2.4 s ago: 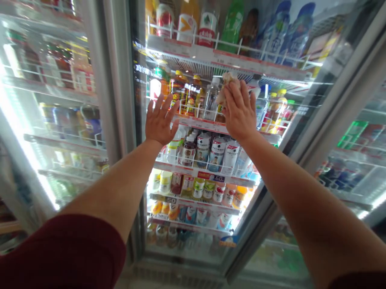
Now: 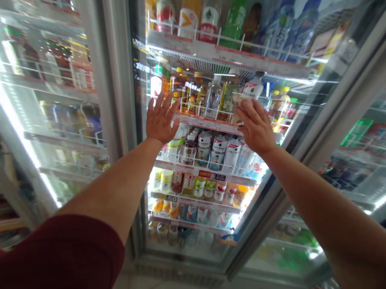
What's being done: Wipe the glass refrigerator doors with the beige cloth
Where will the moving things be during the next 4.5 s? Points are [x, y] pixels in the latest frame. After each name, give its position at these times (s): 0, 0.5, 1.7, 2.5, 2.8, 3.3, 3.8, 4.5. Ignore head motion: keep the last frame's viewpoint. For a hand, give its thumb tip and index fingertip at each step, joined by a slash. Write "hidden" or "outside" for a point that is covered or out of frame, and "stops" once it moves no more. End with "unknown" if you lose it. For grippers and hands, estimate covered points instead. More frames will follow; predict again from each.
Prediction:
beige cloth: [240, 106] [243, 84] [226, 103] [225, 106] [245, 93] [218, 118] [238, 116] [222, 123]
right hand: [243, 122]/[237, 102] [240, 106]/[239, 75] [230, 120]/[221, 96] [229, 121]/[219, 101] [244, 113]/[243, 87] [224, 129]/[214, 112] [240, 127]/[236, 107] [228, 131]/[217, 116]

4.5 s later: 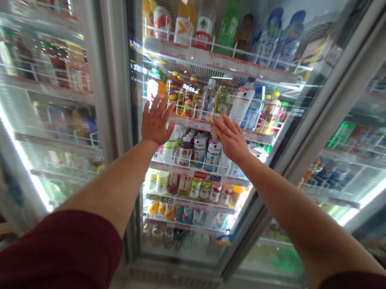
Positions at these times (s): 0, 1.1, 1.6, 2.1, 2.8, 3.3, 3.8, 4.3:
beige cloth: [215, 126] [220, 129] [231, 143] [222, 141] [211, 132] [206, 120] [201, 131] [222, 137]
right hand: [221, 134]/[211, 119] [228, 139]/[216, 126] [235, 147]/[229, 138] [225, 145]/[218, 134] [218, 143]/[212, 128] [209, 135]/[205, 117] [206, 141]/[197, 127] [228, 147]/[222, 134]

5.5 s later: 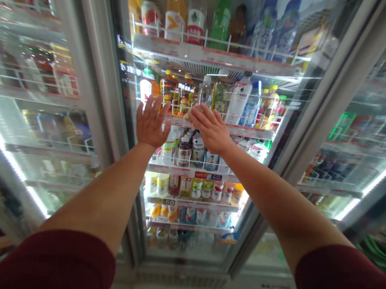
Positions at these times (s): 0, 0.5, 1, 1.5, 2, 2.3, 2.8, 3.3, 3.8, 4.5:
beige cloth: [191, 117] [226, 123] [196, 117] [242, 88] [203, 110] [222, 108] [254, 101] [211, 111] [232, 128] [241, 142]
right hand: [202, 124]/[189, 111] [234, 132]/[227, 117] [203, 128]/[190, 112] [240, 110]/[245, 84] [208, 123]/[201, 102] [225, 119]/[221, 97] [250, 116]/[256, 93] [216, 125]/[212, 103] [236, 141]/[234, 124] [243, 153]/[241, 140]

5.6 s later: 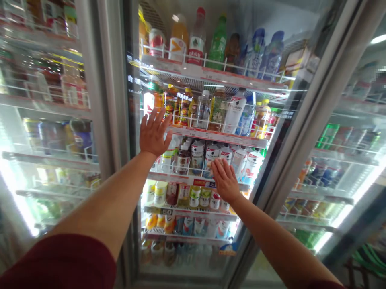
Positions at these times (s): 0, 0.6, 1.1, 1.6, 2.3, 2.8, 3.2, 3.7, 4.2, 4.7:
beige cloth: [212, 166] [188, 142] [183, 115] [160, 101] [170, 132] [167, 117] [173, 123] [157, 104] [153, 102] [152, 105]
left hand: [172, 131]/[171, 115] [174, 136]/[172, 115] [183, 126]/[179, 99] [171, 123]/[170, 102] [164, 143]/[179, 138] [164, 132]/[176, 124] [167, 134]/[179, 126] [160, 124]/[167, 112] [158, 123]/[163, 110] [161, 127]/[164, 112]
right hand: [216, 176]/[211, 163] [200, 152]/[188, 137] [183, 118]/[177, 102] [232, 138]/[239, 122] [235, 139]/[238, 124] stops

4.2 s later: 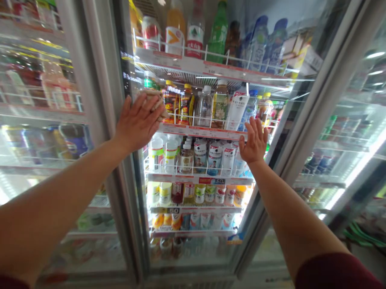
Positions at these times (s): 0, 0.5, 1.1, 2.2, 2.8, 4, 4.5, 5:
beige cloth: [154, 102] [153, 105] [171, 132] [164, 111] [187, 135] [165, 99] [188, 111] [193, 118]
left hand: [161, 125]/[165, 110] [164, 128]/[167, 113] [167, 145]/[178, 137] [167, 132]/[178, 121] [177, 147]/[191, 137] [172, 125]/[176, 107] [182, 129]/[196, 120] [185, 129]/[197, 121]

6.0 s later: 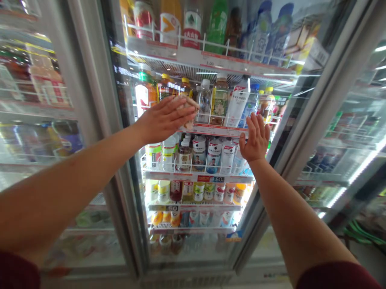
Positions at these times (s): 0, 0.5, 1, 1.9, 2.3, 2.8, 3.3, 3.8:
beige cloth: [189, 111] [186, 116] [173, 101] [162, 105] [159, 104] [153, 101] [155, 101] [163, 110]
left hand: [178, 123]/[194, 115] [177, 127]/[191, 118] [168, 120]/[181, 108] [164, 128]/[171, 109] [164, 131]/[170, 113] [163, 131]/[166, 110] [167, 130]/[168, 107] [172, 136]/[178, 117]

